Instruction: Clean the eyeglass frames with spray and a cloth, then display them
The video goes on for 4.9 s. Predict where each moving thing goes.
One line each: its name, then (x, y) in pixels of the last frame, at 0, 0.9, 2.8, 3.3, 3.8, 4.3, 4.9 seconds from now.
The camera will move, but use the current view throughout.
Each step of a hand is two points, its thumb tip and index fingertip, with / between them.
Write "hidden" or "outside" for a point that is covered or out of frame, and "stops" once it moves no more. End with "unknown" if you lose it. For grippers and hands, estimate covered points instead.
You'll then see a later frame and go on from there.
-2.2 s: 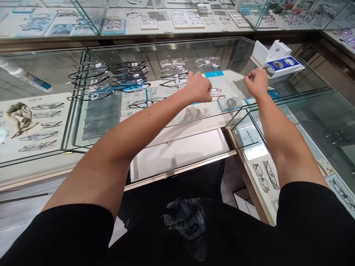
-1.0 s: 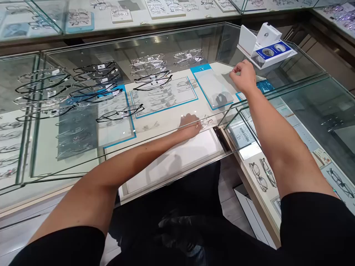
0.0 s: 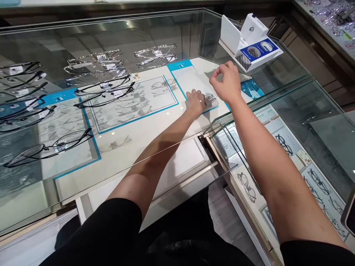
silver thin-rimmed eyeglass frames: (156, 55) (156, 55) (161, 55) (168, 56) (202, 156) (197, 163) (187, 94)
left hand: (209, 102)/(204, 104) (207, 96)/(203, 97) (162, 63)/(152, 57) (169, 67)/(165, 63) (190, 161)/(189, 166) (191, 166)/(189, 169) (182, 98)/(183, 102)
right hand: (209, 76)/(213, 78) (207, 74)/(214, 78) (215, 80)/(215, 80) (215, 79)/(216, 80) (217, 80)/(218, 81) (216, 81)/(217, 82) (213, 82)/(213, 83)

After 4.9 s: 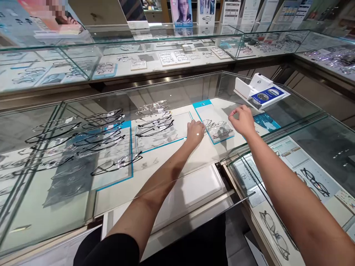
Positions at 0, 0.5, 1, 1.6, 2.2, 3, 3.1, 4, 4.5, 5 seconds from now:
silver thin-rimmed eyeglass frames: (208, 125) (214, 118) (212, 117) stops
black thin-rimmed eyeglass frame: (117, 164) (117, 164) (117, 164) (117, 164) (117, 164) (117, 164) (117, 164) (117, 164) (131, 166) (178, 231)
left hand: (204, 128)/(204, 131) (211, 118)/(211, 120) (214, 115)/(211, 119) (213, 115)/(212, 114) (216, 115)/(211, 113) (219, 167)/(211, 173) (217, 175)/(204, 181) (115, 162)/(116, 159) (125, 166)/(128, 167) (169, 230)/(170, 233)

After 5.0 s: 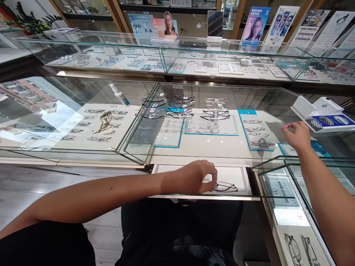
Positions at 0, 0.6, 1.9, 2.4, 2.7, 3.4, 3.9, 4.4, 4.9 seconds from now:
black thin-rimmed eyeglass frame: (222, 187) (229, 162) (235, 149) (231, 148) (234, 145) (245, 116) stops
left hand: (214, 184)/(214, 186) (225, 161)/(223, 164) (230, 149)/(230, 151) (227, 152)/(228, 145) (230, 149)/(227, 142) (239, 118)/(237, 112) (238, 118)/(238, 111) (235, 118)/(235, 116) (233, 117)/(236, 117)

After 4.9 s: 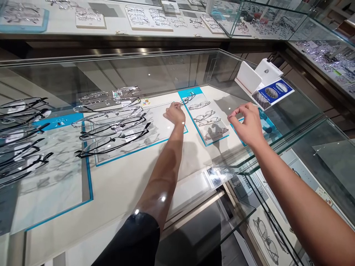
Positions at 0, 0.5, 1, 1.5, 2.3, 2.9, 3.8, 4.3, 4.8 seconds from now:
black thin-rimmed eyeglass frame: (187, 99) (189, 100) (191, 100) (194, 101) stops
left hand: (177, 106)/(180, 105) (181, 104)/(183, 104) (182, 105)/(184, 104) (184, 105)/(186, 105) (186, 105)/(190, 104) (187, 105)/(191, 103) (187, 105)/(190, 103) (199, 118)/(195, 111) (199, 118)/(196, 110)

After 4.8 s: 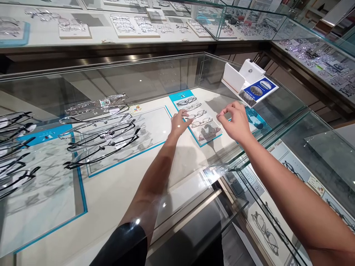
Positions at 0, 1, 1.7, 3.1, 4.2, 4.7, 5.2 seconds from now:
bunch of dark eyeglass frames: (103, 146) (103, 146) (103, 146) (125, 134) (181, 176) (181, 154) (180, 154)
left hand: (192, 120)/(188, 113) (199, 126)/(194, 123) (191, 143)/(188, 144) (115, 142)/(116, 139) (176, 182)/(175, 182) (179, 160)/(182, 158) (187, 157)/(179, 156)

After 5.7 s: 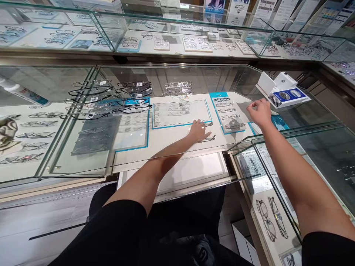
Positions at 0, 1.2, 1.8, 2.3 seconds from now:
left hand: (211, 132)/(205, 131) (208, 138)/(206, 139) (208, 132)/(205, 128) (208, 137)/(206, 131)

